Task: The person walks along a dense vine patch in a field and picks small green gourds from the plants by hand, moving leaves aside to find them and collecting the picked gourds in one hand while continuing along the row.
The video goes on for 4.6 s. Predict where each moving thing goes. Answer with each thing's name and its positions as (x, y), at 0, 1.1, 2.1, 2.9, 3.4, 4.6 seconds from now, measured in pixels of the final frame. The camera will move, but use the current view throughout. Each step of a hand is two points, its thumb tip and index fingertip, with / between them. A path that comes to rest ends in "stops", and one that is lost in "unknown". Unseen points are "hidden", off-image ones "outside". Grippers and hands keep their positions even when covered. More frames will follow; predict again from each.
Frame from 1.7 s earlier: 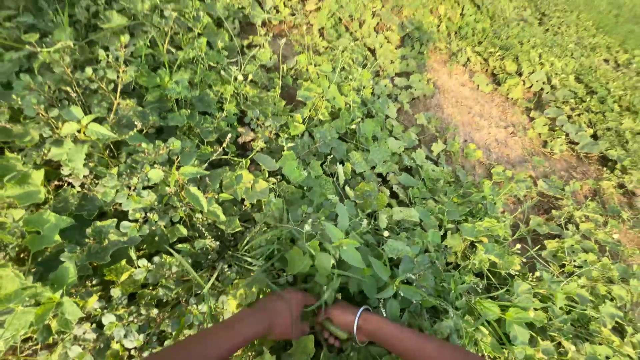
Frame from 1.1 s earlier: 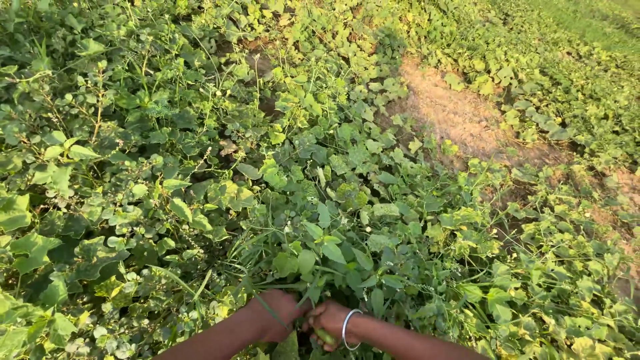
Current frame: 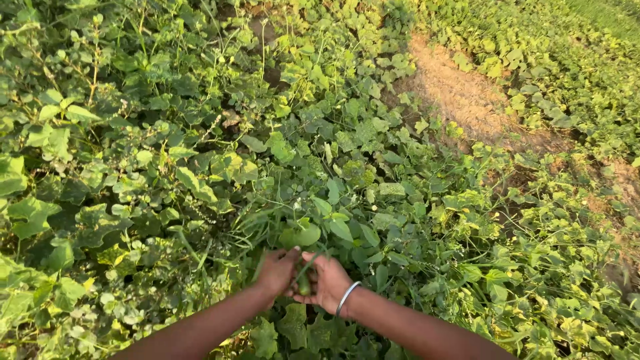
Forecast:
bunch of small green gourds: hidden (288, 278) (200, 308) (293, 200) (273, 276) hidden
left hand: (296, 249)/(300, 266) (298, 257)/(296, 264) (225, 306)/(230, 305) (304, 185)/(315, 184) (283, 285)/(291, 274) (287, 252)/(298, 241)
right hand: (306, 254)/(296, 267) (324, 289)/(319, 287) (276, 341)/(260, 319) (306, 277)/(308, 253) (322, 315)/(306, 292) (317, 190)/(310, 187)

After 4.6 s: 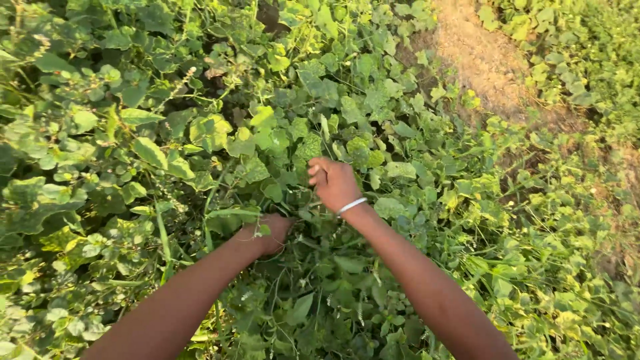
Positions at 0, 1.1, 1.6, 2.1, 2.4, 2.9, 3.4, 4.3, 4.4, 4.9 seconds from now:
bunch of small green gourds: hidden hidden hidden (267, 208) (268, 194) (253, 153) (291, 229) (284, 219) stops
small green gourd: hidden hidden hidden (314, 214) (306, 208) (311, 212) (325, 220) (320, 224) (319, 225) (323, 238)
left hand: (278, 235)/(291, 223) (281, 233)/(289, 224) (277, 226)/(282, 209) (274, 214)/(266, 209) (275, 201)/(258, 172) (261, 153)/(247, 135) (289, 238)/(292, 231) (287, 229)/(285, 221) stops
right hand: (316, 172)/(308, 168) (313, 164)/(313, 176) (316, 188)/(311, 196) (309, 190)/(305, 197) (309, 194)/(300, 198) (312, 190)/(299, 197) (312, 201)/(306, 207) (318, 205)/(309, 205) (313, 207)/(313, 210) (307, 221)/(312, 226)

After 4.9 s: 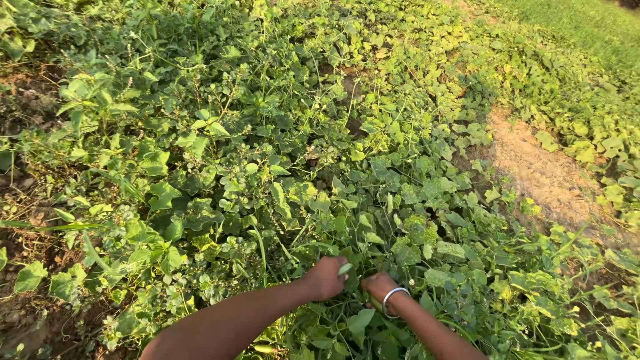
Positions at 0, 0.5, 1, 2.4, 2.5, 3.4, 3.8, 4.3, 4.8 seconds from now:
bunch of small green gourds: (344, 269) (341, 267) (341, 265) (353, 234) (351, 238) (348, 254) (347, 255) (345, 256) (346, 267)
small green gourd: (376, 302) hidden hidden (386, 254) (377, 260) (351, 289) (350, 295) (358, 277) (357, 277)
left hand: (345, 279)/(344, 271) (344, 276)/(341, 272) (345, 272)/(342, 267) (364, 240)/(364, 241) (362, 242)/(362, 243) (350, 262)/(347, 259) (348, 265)/(342, 254) (350, 261)/(347, 263) (349, 278)/(349, 273)
right hand: (362, 283)/(366, 289) (380, 288)/(377, 298) (369, 286)/(371, 288) (376, 232)/(373, 227) (374, 231)/(362, 237) (357, 256)/(342, 266) (353, 258)/(339, 271) (358, 256)/(355, 264) (354, 259)/(352, 266)

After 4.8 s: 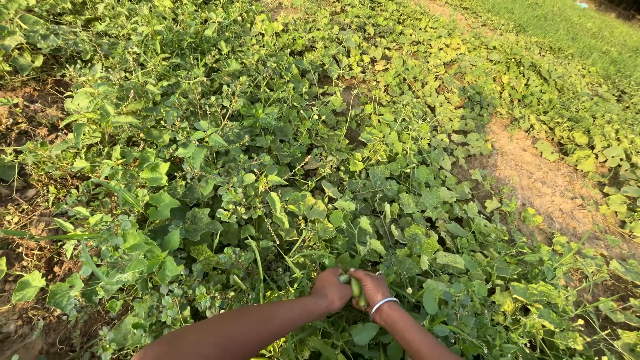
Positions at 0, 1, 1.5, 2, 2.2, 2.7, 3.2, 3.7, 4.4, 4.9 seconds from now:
bunch of small green gourds: (344, 278) (344, 279) (339, 276) (335, 275) (335, 272) (361, 286) (342, 301) (341, 272) (395, 276) (379, 253)
left hand: (348, 289)/(348, 284) (351, 280)/(330, 279) (354, 280)/(335, 279) (350, 282)/(338, 279) (353, 278)/(341, 281) (377, 292)/(366, 290) (358, 307)/(341, 294) (355, 261)/(353, 267) (412, 271)/(401, 261) (391, 249)/(380, 242)
right hand: (352, 270)/(350, 277) (357, 257)/(347, 269) (365, 256)/(348, 268) (357, 260)/(358, 255) (376, 256)/(382, 238) outside/(344, 335) (433, 280)/(447, 269) (341, 339)/(345, 315) (341, 344)/(350, 314) (398, 289)/(398, 280)

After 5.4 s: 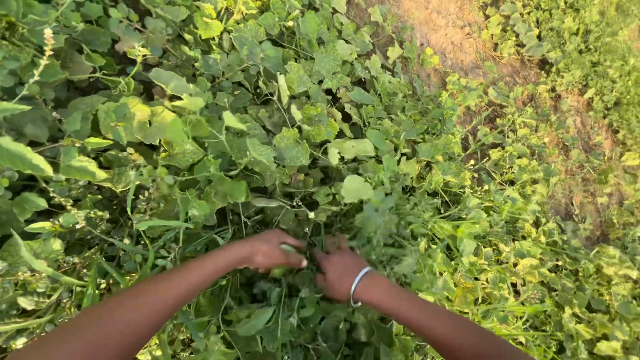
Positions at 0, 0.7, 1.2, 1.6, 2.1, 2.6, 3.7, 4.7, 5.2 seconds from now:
bunch of small green gourds: (284, 258) (269, 255) (124, 171) outside outside hidden hidden hidden (129, 303)
left hand: (305, 266)/(304, 246) (289, 257)/(285, 241) (146, 159)/(146, 154) outside (9, 335)/(15, 320) outside (105, 290)/(90, 247) (179, 301)/(168, 270) (145, 316)/(148, 273)
right hand: (321, 280)/(318, 252) (374, 223)/(375, 202) (247, 200)/(254, 161) (205, 356)/(187, 342) (245, 228)/(254, 218) (128, 300)/(121, 271) (201, 326)/(156, 296) outside (128, 280)/(105, 267)

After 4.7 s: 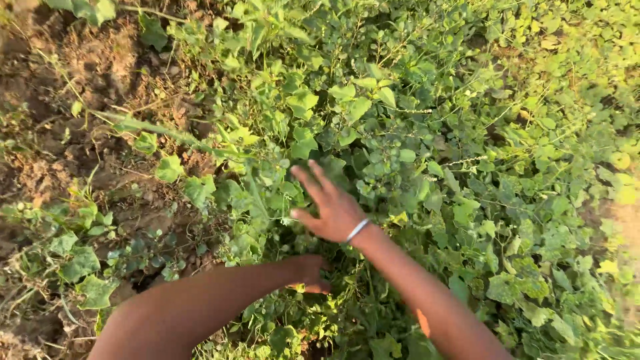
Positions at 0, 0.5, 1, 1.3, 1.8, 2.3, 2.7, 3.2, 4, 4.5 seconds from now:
bunch of small green gourds: hidden (322, 269) (300, 253) (286, 242) (260, 222) (305, 210) (341, 200) hidden hidden (324, 242)
left hand: (328, 293)/(329, 267) (331, 285)/(338, 261) (262, 224)/(249, 192) (260, 264)/(259, 234) (268, 244)/(270, 196) (273, 256)/(270, 231) (350, 215)/(357, 177) (323, 232)/(347, 213) (301, 242)/(304, 225) (324, 262)/(334, 233)
right hand: (295, 215)/(303, 179) (326, 255)/(319, 237) (322, 253)/(314, 224) (291, 280)/(271, 248) (292, 302)/(274, 271) (372, 178)/(384, 147) (347, 255)/(365, 216) (353, 254)/(366, 214) (358, 249)/(372, 222) (352, 253)/(364, 232)

